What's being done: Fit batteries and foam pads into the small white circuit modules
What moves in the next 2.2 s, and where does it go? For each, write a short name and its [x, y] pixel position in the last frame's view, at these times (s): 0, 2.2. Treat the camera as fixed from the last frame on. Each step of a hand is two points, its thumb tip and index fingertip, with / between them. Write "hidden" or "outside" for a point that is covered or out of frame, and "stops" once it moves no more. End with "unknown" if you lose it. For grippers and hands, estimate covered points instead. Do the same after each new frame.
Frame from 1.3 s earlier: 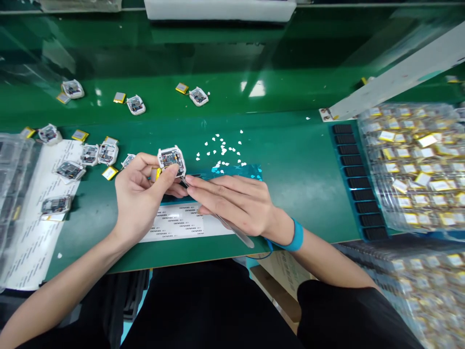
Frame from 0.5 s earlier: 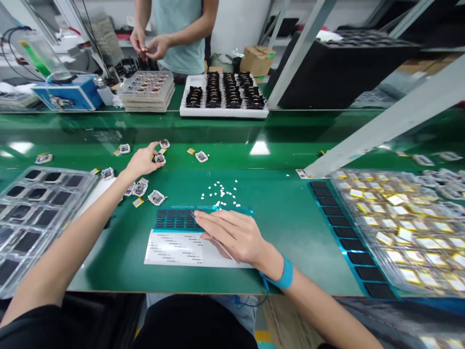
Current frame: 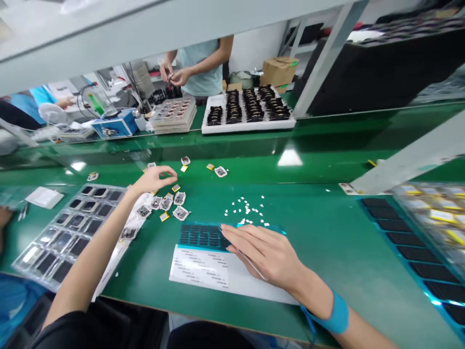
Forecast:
white circuit module with battery: [221, 172] [190, 185]
metal tweezers: [246, 257] [263, 195]
left hand: [173, 180]/[172, 174] [208, 192]/[204, 182]
right hand: [230, 244]/[222, 234] [250, 209]/[251, 194]

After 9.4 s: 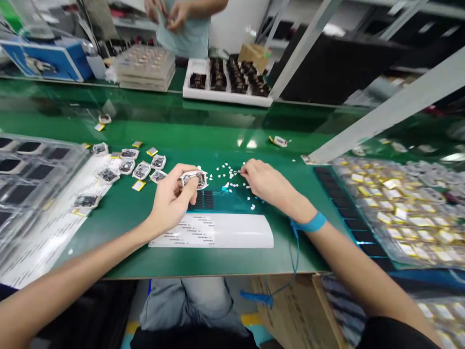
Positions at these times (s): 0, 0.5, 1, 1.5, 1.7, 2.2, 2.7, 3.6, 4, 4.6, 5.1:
white circuit module with battery: [193, 179] [211, 207] [211, 206] [212, 211] [211, 209] [211, 210] [209, 209] [210, 206] [211, 210] [213, 211] [218, 218]
metal tweezers: [236, 183] [239, 210] [242, 244] [239, 248] [244, 238] [243, 241] [242, 245] [240, 253] [234, 259] [237, 231] [237, 231]
left hand: [201, 178]/[199, 175] [215, 208]/[225, 202] [215, 207]/[219, 201] [218, 210]/[221, 211] [218, 207]/[220, 208] [218, 208]/[221, 209] [215, 206]/[218, 206] [216, 207]/[213, 199] [216, 211]/[209, 207] [214, 211]/[212, 209] [219, 220]/[224, 200]
right hand: [243, 173]/[242, 175] [222, 215]/[222, 197] [228, 206]/[226, 204] [231, 205]/[223, 203] [227, 204]/[223, 200] [229, 206]/[222, 202] [247, 177]/[237, 170] [229, 205]/[220, 202] [227, 212]/[216, 201] [225, 208]/[213, 199] [223, 212]/[221, 211]

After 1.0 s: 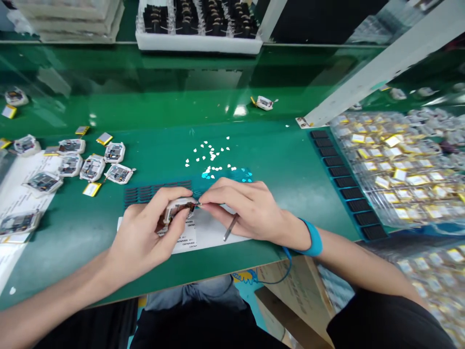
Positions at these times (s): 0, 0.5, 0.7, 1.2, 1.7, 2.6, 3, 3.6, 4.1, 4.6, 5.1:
white circuit module with battery: [180, 208] [183, 214] [182, 211] [182, 211] [179, 210] [180, 207] [181, 213] [183, 215] [190, 223] [181, 239] [182, 231]
metal tweezers: [231, 226] [229, 229] [233, 218] [232, 222] [232, 226] [230, 234] [224, 242] [225, 213] [225, 214] [236, 186] [214, 191]
left hand: [185, 208]/[191, 199] [190, 211]/[195, 211] [190, 208]/[194, 206] [189, 209]/[195, 207] [186, 206]/[191, 203] [187, 208]/[184, 197] [188, 213]/[178, 209] [185, 213]/[181, 212] [193, 222]/[196, 198] [174, 239]/[187, 238] [182, 235]/[189, 232]
right hand: [202, 205]/[200, 202] [207, 200]/[196, 201] [203, 200]/[196, 195] [205, 201]/[195, 198] [229, 156]/[216, 149] [204, 202]/[191, 201] [201, 212]/[186, 200] [196, 210]/[182, 198] [195, 214]/[193, 213] [241, 178]/[205, 198] [198, 196]/[205, 214]

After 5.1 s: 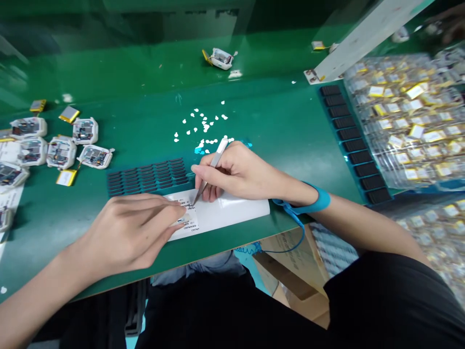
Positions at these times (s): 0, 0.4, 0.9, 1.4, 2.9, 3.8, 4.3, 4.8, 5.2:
white circuit module with battery: [177, 215] [168, 211] [156, 206] [149, 210] [139, 219] [141, 210] [150, 218] [152, 217] [157, 221]
metal tweezers: [211, 170] [215, 150] [221, 155] [217, 158] [192, 180] [226, 145] [214, 151] [215, 151] [213, 155]
left hand: [176, 220]/[185, 216] [175, 219]/[185, 216] [177, 203]/[178, 200] [167, 192]/[166, 193] [141, 227]/[162, 248] [155, 190]/[158, 196] [166, 200]/[170, 208] [166, 199]/[169, 208] [169, 204]/[171, 211]
right hand: [190, 176]/[201, 195] [197, 146]/[203, 170] [211, 147]/[207, 165] [211, 158]/[194, 167] [196, 150]/[188, 180] [232, 118]/[212, 147] [217, 129]/[232, 135] [214, 127]/[231, 135] [212, 131]/[227, 136]

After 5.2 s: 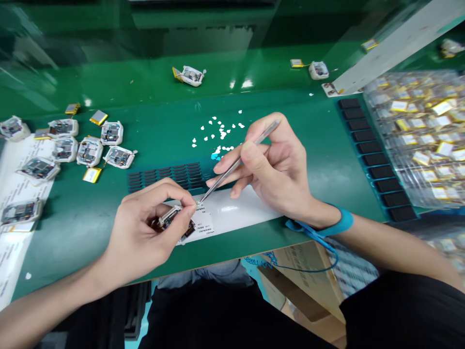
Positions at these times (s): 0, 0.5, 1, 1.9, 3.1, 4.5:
white circuit module with battery: [177, 222] [194, 222] [203, 201] [203, 205] [202, 205] [183, 184]
metal tweezers: [238, 162] [242, 147] [235, 159] [236, 160] [261, 171] [225, 147]
left hand: [188, 206]/[191, 213] [199, 209]/[197, 181] [202, 209]/[203, 185] [200, 213]/[204, 187] [202, 209]/[204, 192] [180, 180]/[189, 178]
right hand: [243, 140]/[252, 145] [250, 122]/[254, 131] [237, 136]/[246, 142] [237, 142]/[245, 143] [243, 179]/[269, 166] [224, 147]/[220, 145]

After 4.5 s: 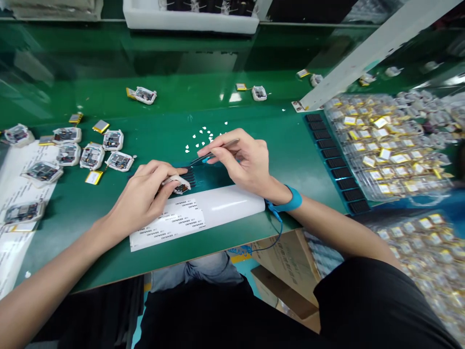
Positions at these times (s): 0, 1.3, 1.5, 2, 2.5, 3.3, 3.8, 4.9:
white circuit module with battery: [179, 184] [180, 188] [175, 182] [158, 163] [162, 172] [163, 174] [168, 172] [170, 169]
metal tweezers: [213, 152] [220, 167] [219, 165] [227, 175] [210, 212] [202, 222] [215, 215] [225, 198]
left hand: [176, 181]/[184, 179] [176, 182]/[181, 185] [177, 196]/[188, 202] [154, 160]/[159, 164] [164, 175]/[151, 184] [168, 176]/[153, 188] [172, 173]/[163, 163] [178, 168]/[166, 169]
right hand: [212, 153]/[209, 151] [210, 168]/[194, 168] [208, 163]/[194, 158] [218, 170]/[202, 168] [198, 206]/[184, 200] [195, 222]/[184, 211] [198, 209]/[185, 200] [206, 196]/[195, 190]

